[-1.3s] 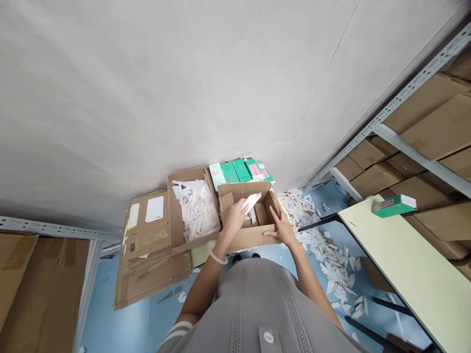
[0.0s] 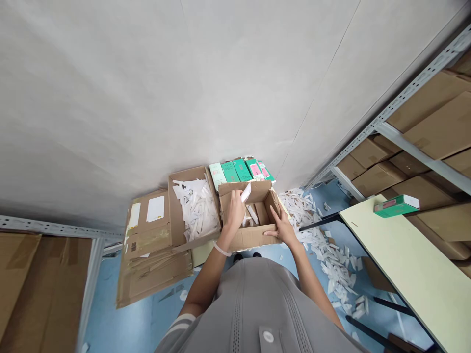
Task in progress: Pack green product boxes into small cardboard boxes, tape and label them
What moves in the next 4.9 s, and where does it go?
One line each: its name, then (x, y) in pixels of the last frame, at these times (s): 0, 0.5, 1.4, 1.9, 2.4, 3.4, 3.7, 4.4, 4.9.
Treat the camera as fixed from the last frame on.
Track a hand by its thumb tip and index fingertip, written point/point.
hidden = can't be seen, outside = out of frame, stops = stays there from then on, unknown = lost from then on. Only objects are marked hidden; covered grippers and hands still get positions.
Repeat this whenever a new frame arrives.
small cardboard box: (249, 214) (249, 215) (249, 217) (247, 222) (257, 222) (446, 294) outside (468, 272) (466, 273)
bunch of white paper strips: (246, 193) (257, 204) (422, 276) stops
left hand: (241, 200)/(245, 197) (248, 203)/(247, 191) (219, 216)/(215, 202) (217, 219)/(211, 205) (232, 219)/(222, 203) (431, 253)/(417, 235) (454, 243)/(449, 230) (444, 258)/(442, 239) (441, 261)/(436, 239)

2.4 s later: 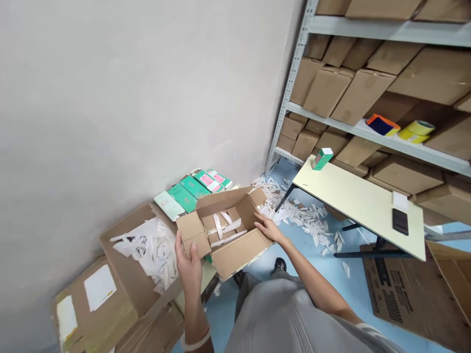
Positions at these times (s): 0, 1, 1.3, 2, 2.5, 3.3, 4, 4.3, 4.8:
small cardboard box: (225, 229) (364, 202) (374, 186) (369, 181) (368, 182) (366, 185) (365, 183) (366, 185) (369, 181)
green product box: (322, 159) (322, 159) (322, 159) (322, 159) (322, 159) (323, 159) (352, 144) (380, 160) (374, 179)
left hand: (194, 243)/(178, 232) (346, 181)/(337, 173) (355, 167)/(350, 160) (356, 180)/(350, 168) (356, 183)/(348, 170) (333, 156)/(333, 149) (366, 139)/(361, 129) (390, 151)/(384, 143) (386, 173)/(381, 165)
right hand: (255, 223)/(253, 213) (385, 222)/(383, 218) (395, 204)/(398, 201) (382, 194)/(397, 188) (375, 196)/(398, 191) (378, 197)/(399, 190) (376, 197)/(399, 191) (374, 196)/(398, 192) (379, 195)/(400, 190)

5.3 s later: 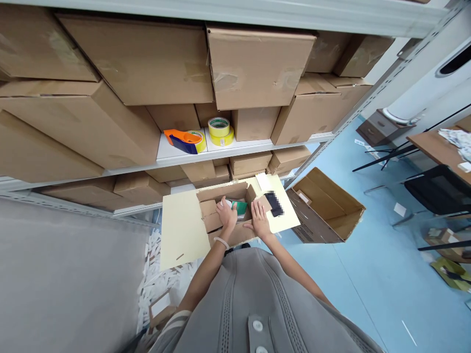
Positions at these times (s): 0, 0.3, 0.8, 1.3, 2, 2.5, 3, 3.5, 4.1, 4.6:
green product box: (236, 208) (236, 207) (223, 206) stops
left hand: (233, 203)/(224, 198) (234, 202)/(225, 196) (223, 213)/(220, 202) (216, 224)/(210, 215) (214, 223)/(206, 214) (215, 226)/(203, 218) (215, 228)/(203, 219) (204, 230)/(182, 229) (208, 241)/(202, 225) (207, 236)/(209, 226)
right hand: (244, 221)/(252, 203) (244, 220)/(252, 202) (265, 214)/(274, 200) (269, 216)/(273, 202) (283, 209)/(292, 199) (242, 221)/(241, 202) (246, 225)/(251, 202) (258, 214)/(270, 197) (256, 224)/(259, 203) (250, 224)/(246, 213)

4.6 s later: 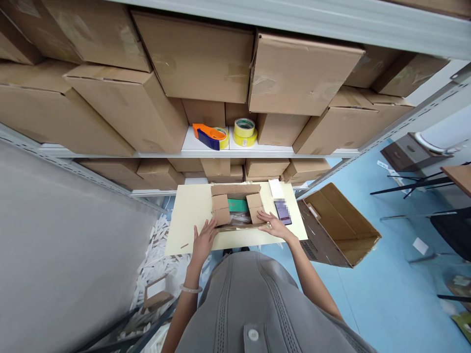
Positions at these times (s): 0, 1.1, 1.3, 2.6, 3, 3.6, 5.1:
orange and blue tape dispenser: (210, 137) (210, 137) (210, 137) (209, 137) (212, 144) (259, 199) (255, 206)
left hand: (215, 232)/(218, 222) (215, 224)/(212, 216) (214, 224)/(211, 216) (235, 218)/(233, 205) (234, 218)/(232, 205) (234, 217)/(233, 205) (246, 211)/(248, 208)
right hand: (259, 229)/(256, 216) (234, 199)/(235, 181) (235, 216)/(235, 199) (205, 140)/(210, 137) (213, 148)/(216, 146) (267, 189)/(270, 199) (265, 195)/(271, 203)

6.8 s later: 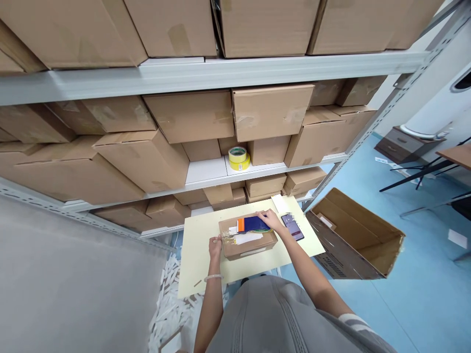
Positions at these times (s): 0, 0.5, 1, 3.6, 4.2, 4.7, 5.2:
orange and blue tape dispenser: (253, 225) (253, 224) (252, 225) (292, 217) (255, 221) (261, 222) (260, 221)
left hand: (221, 234)/(221, 240) (218, 236)/(213, 237) (233, 232)/(228, 221) unknown
right hand: (256, 213)/(263, 224) (256, 213)/(264, 224) (256, 214)/(267, 221) (299, 208)/(295, 214) (260, 219)/(266, 228) (268, 221)/(264, 225) (267, 219)/(262, 221)

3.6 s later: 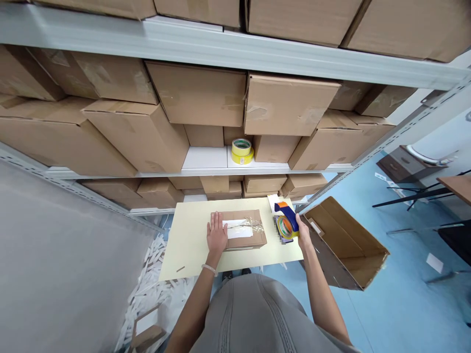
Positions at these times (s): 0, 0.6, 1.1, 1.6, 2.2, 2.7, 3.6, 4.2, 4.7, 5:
orange and blue tape dispenser: (286, 221) (248, 219) (254, 221) (254, 220) (216, 157) (207, 157) stops
right hand: (295, 214)/(289, 219) (254, 218)/(258, 228) (261, 221)/(257, 225) (261, 220)/(255, 221) (217, 163)/(221, 163) (205, 159)/(208, 158) (257, 222)/(260, 217) (266, 224)/(260, 221) (264, 254)/(259, 242) (264, 236)/(260, 225)

